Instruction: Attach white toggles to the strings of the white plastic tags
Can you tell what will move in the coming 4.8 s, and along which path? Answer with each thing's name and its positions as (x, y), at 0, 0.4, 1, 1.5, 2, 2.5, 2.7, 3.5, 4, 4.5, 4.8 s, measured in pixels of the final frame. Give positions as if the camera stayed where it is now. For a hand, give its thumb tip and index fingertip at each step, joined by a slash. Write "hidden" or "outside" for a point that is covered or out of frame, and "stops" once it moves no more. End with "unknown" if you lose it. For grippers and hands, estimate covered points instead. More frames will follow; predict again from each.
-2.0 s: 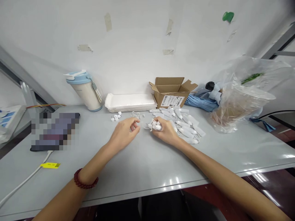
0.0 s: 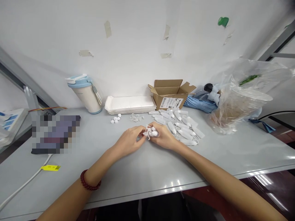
left hand: (146, 136)/(146, 136) (146, 136)/(145, 136) (143, 130)/(142, 130) (146, 135)/(147, 137) (145, 132)/(145, 133) (146, 133)/(145, 136) (144, 130)/(143, 133) (144, 132)/(142, 134) (144, 130)/(137, 137) (145, 131)/(141, 135) (144, 131)/(140, 138)
right hand: (152, 137)/(149, 132) (151, 137)/(148, 133) (151, 139)/(147, 128) (150, 146)/(144, 128) (150, 143)/(145, 129) (149, 146)/(143, 128) (150, 144)/(145, 128) (150, 142)/(149, 137) (151, 142)/(150, 139) (151, 139)/(151, 137) (151, 139)/(151, 136)

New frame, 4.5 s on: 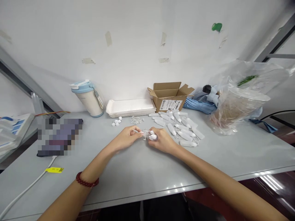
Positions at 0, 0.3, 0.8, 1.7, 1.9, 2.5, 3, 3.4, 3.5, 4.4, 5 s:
handful of white toggle caps: (136, 131) hidden hidden (141, 133) (138, 132) (129, 131) hidden hidden hidden hidden (141, 144)
left hand: (145, 133)/(141, 137) (144, 133)/(140, 140) (144, 131)/(140, 141) (147, 135)/(141, 141) (145, 133)/(141, 142) (133, 123)/(136, 128) (151, 139)/(153, 133) (148, 138)/(151, 133) (148, 136)/(149, 132) (152, 135)/(147, 143) (151, 132)/(148, 144)
right hand: (151, 141)/(151, 138) (151, 141)/(151, 138) (151, 139)/(152, 137) (152, 138)/(151, 136) (152, 139)/(151, 137) (153, 136)/(153, 135) (152, 138)/(151, 133) (148, 138)/(149, 133) (149, 137)/(150, 131) (152, 134)/(152, 130) (152, 134)/(152, 128)

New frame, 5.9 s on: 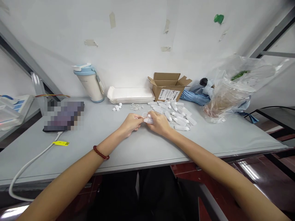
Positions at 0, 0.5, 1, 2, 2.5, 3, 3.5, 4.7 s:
left hand: (146, 121)/(145, 122) (147, 121)/(142, 123) (144, 117)/(143, 119) (146, 116)/(144, 120) (144, 114)/(138, 122) (146, 117)/(142, 121) (139, 112)/(136, 115) (144, 115)/(142, 117)

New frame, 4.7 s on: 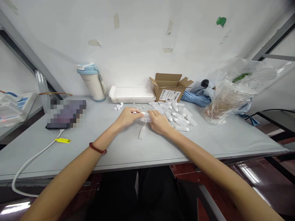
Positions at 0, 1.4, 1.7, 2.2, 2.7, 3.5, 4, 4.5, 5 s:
bunch of small translucent plastic bottles: (147, 118) (148, 120) (148, 118) (148, 115) (146, 116) (146, 117) (147, 116) (150, 117) (150, 123)
handful of white toggle caps: (135, 113) (143, 117) (140, 117) (139, 115) (140, 121) (125, 109) (118, 107) stops
left hand: (145, 114)/(143, 117) (149, 118)/(148, 121) (148, 117)/(145, 123) (148, 114)/(145, 119) (147, 113)/(143, 122) (128, 109)/(127, 109) (138, 117)/(137, 117) (142, 131)/(133, 134) (134, 122)/(127, 126)
right hand: (151, 120)/(148, 114) (151, 121)/(150, 118) (148, 118)/(149, 118) (149, 116)/(150, 116) (149, 117)/(149, 117) (150, 114)/(153, 116) (150, 116)/(147, 113) (150, 120)/(150, 116) (151, 128)/(151, 124)

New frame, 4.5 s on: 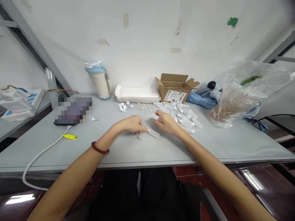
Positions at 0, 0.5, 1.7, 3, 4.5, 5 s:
bunch of small translucent plastic bottles: (154, 117) (155, 123) (167, 108) (164, 108) (154, 120) (151, 119)
left hand: (147, 131)/(138, 133) (139, 122)/(132, 125) (138, 107)/(133, 112) (154, 117)/(152, 119) (155, 113)/(160, 117) (147, 105)/(149, 110)
right hand: (155, 120)/(154, 116) (156, 128)/(155, 125) (166, 108)/(167, 106) (161, 114)/(162, 108) (146, 129)/(147, 124) (148, 127)/(149, 124)

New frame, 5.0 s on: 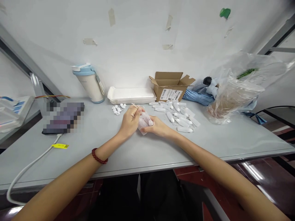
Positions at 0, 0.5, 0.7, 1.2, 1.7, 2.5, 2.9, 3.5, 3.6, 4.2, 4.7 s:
bunch of small translucent plastic bottles: (146, 121) (144, 121) (144, 120) (145, 120) (153, 114) (149, 116) (157, 109) (172, 101) (173, 101) (164, 117) (164, 117)
left hand: (141, 107)/(144, 112) (133, 103)/(135, 110) (132, 102)/(134, 109) (135, 106)/(138, 111) (133, 104)/(133, 111) (137, 103)/(137, 110) (141, 103)/(138, 106) (140, 116)/(144, 114) (144, 116)/(145, 114) (153, 117)/(153, 114) (153, 121)/(154, 117)
right hand: (143, 130)/(144, 127) (142, 131)/(144, 127) (143, 130)/(144, 129) (144, 128)/(146, 128) (148, 120)/(149, 120) (150, 122)/(152, 119) (155, 115)/(158, 114) (167, 105)/(168, 104) (166, 104)/(167, 104) (160, 105)/(163, 105) (182, 102)/(179, 100)

